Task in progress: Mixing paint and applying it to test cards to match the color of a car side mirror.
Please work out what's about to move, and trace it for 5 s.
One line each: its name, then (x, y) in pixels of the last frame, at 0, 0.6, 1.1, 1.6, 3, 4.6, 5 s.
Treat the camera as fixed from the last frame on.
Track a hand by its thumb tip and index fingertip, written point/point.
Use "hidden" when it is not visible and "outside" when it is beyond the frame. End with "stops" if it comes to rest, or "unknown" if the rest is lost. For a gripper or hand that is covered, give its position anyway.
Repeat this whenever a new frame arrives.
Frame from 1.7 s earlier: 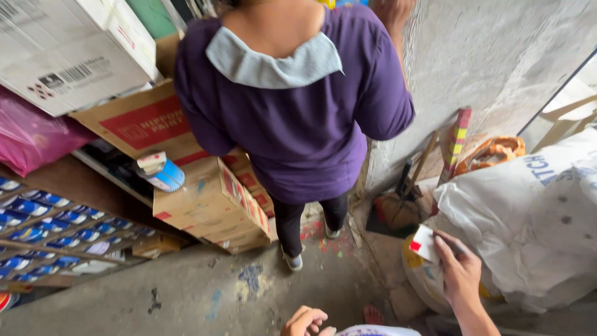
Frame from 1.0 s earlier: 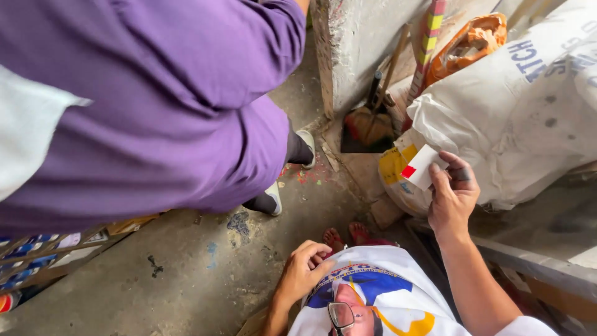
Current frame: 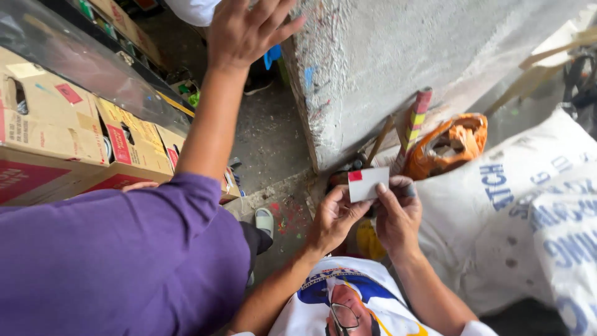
white test card with bright red corner: (368, 184) (278, 191) (265, 162) (209, 122) outside stops
left hand: (374, 202)/(369, 193) (275, 192)/(271, 195) (255, 163)/(257, 162) (201, 122)/(201, 124) outside outside outside
right hand: (383, 186)/(391, 181) (383, 150)/(384, 149) (265, 126)/(267, 129) (267, 76)/(271, 81) outside outside outside

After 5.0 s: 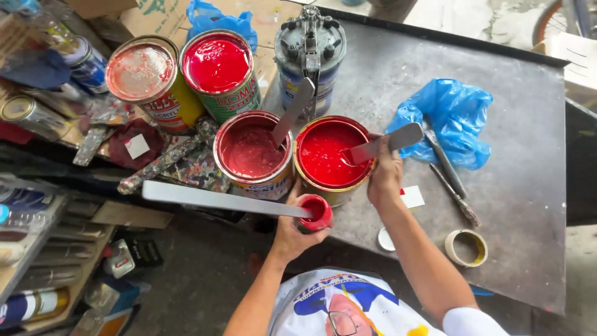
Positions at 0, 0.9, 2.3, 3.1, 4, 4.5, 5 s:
small red paint jar: (314, 214) (295, 221) (326, 217) (309, 205) (309, 223) (311, 219) (308, 183)
long metal spatula: (224, 201) (206, 228) (207, 185) (221, 135) (180, 128) (178, 128) (265, 77)
metal spatula with bright red paint: (384, 144) (377, 91) (396, 116) (393, 96) (371, 106) (371, 106) (397, 111)
left hand: (331, 234)/(318, 201) (317, 234)/(295, 203) (344, 232)/(296, 197) (324, 214)/(285, 181) (333, 239)/(262, 166) (331, 224)/(279, 175) (316, 193)/(296, 147)
right hand: (384, 136)/(371, 133) (398, 71)/(381, 92) (317, 240)/(329, 185) (395, 83)/(390, 67) (301, 243)/(323, 188) (338, 215)/(333, 159) (416, 62)/(402, 66)

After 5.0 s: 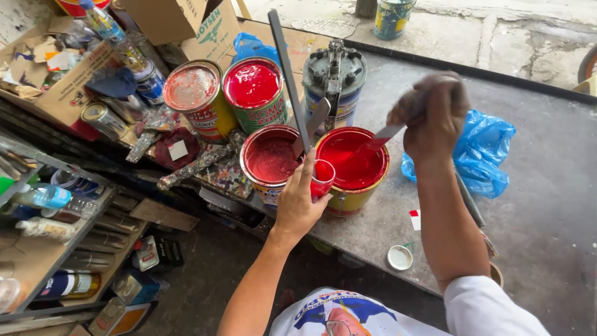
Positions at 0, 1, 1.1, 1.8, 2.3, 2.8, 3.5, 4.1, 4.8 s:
small red paint jar: (321, 179) (333, 168) (332, 167) (333, 170) (331, 172) (332, 167) (318, 174) (333, 170) (331, 157)
long metal spatula: (290, 84) (342, 64) (338, 61) (351, 64) (350, 65) (354, 62) (284, 84) (342, 65) (279, 59)
metal spatula with bright red paint: (401, 119) (384, 116) (353, 146) (382, 145) (377, 141) (377, 145) (386, 150) (404, 136) (392, 127)
left hand: (330, 194)/(314, 149) (331, 183)/(335, 126) (330, 184)/(333, 124) (332, 183)/(340, 125) (330, 186)/(339, 127) (333, 188)/(343, 127) (325, 191)/(315, 150) (338, 186)/(337, 128) (343, 179)/(318, 118)
right hand: (425, 80)/(413, 83) (425, 92)/(400, 66) (380, 138)/(356, 143) (385, 138)/(372, 112) (403, 124)/(385, 125) (409, 136)/(393, 108) (407, 126)/(398, 116) (436, 114)/(413, 85) (394, 128)/(364, 167)

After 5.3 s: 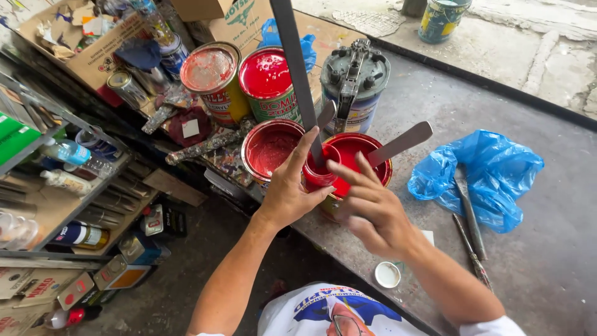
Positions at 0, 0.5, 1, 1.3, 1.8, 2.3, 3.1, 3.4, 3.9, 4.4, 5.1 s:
small red paint jar: (322, 167) (283, 184) (213, 148) (204, 150) (192, 161) (199, 162) (235, 154) (237, 152) (237, 146) (239, 143) (220, 134)
long metal spatula: (299, 75) (270, 84) (203, 65) (209, 66) (183, 72) (201, 79) (270, 64) (272, 63) (274, 59) (277, 56) (243, 52)
metal spatula with brick-red paint: (325, 116) (325, 116) (325, 116) (318, 134) (301, 146) (285, 154) (212, 128) (266, 132) (259, 132) (278, 136) (304, 143)
left hand: (333, 190)/(315, 125) (293, 210)/(280, 141) (222, 172)/(212, 112) (209, 173)/(205, 117) (199, 185)/(192, 130) (206, 182)/(202, 127) (228, 166)/(254, 118) (227, 168)/(254, 119) (227, 163)/(257, 113) (229, 161)/(258, 109) (220, 159)/(230, 98)
right hand: (348, 229)/(337, 224) (309, 213)/(308, 210) (203, 213)/(232, 205) (333, 119)/(352, 118) (323, 123)/(306, 134) (315, 138)/(295, 144) (191, 117)/(212, 83) (259, 120)/(279, 84) (250, 127)/(270, 91) (272, 118)/(279, 99) (305, 130)/(315, 119)

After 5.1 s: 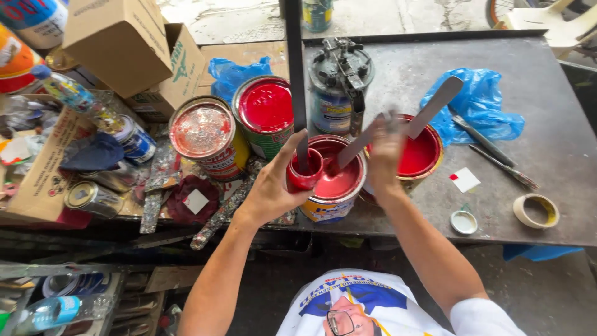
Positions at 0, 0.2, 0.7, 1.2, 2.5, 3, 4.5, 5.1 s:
small red paint jar: (305, 171) (299, 178) (300, 175) (297, 179) (252, 197) (281, 194) stops
long metal spatula: (298, 79) (264, 81) (269, 86) (245, 97) (184, 143) (242, 136) (261, 139) (261, 139)
maroon rag: (192, 200) (192, 200) (192, 200) (192, 200) (192, 200) (192, 200) (184, 195) (181, 188)
left hand: (312, 196)/(305, 129) (309, 203)/(290, 139) (312, 194)/(291, 136) (307, 197)/(278, 142) (268, 208)/(227, 173) (288, 205)/(266, 178) (187, 214)/(186, 211) (197, 206)/(195, 199)
right hand: (384, 125)/(381, 112) (418, 128)/(370, 154) (330, 189)/(322, 200) (330, 233)/(339, 223) (305, 257)/(320, 241) (314, 265)/(318, 267) (167, 207)/(175, 180) (176, 186)/(191, 173)

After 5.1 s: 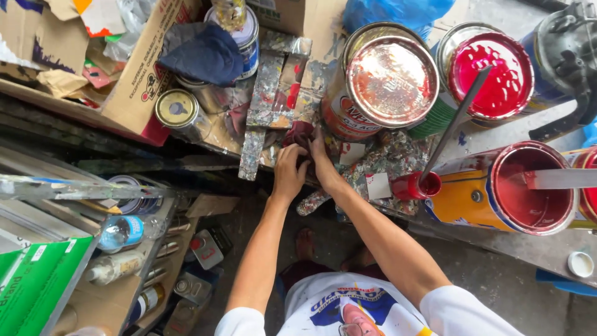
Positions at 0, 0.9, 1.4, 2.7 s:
small red paint jar: (415, 186) (414, 190) (451, 248) (567, 285)
long metal spatula: (455, 121) (451, 122) outside outside
maroon rag: (300, 138) (306, 156) stops
left hand: (306, 162)/(307, 155) (421, 215)/(416, 171) (458, 268)/(466, 234) (590, 319)/(593, 278)
right hand: (314, 142)/(318, 124) (435, 159)/(447, 151) (584, 319)/(576, 325) outside

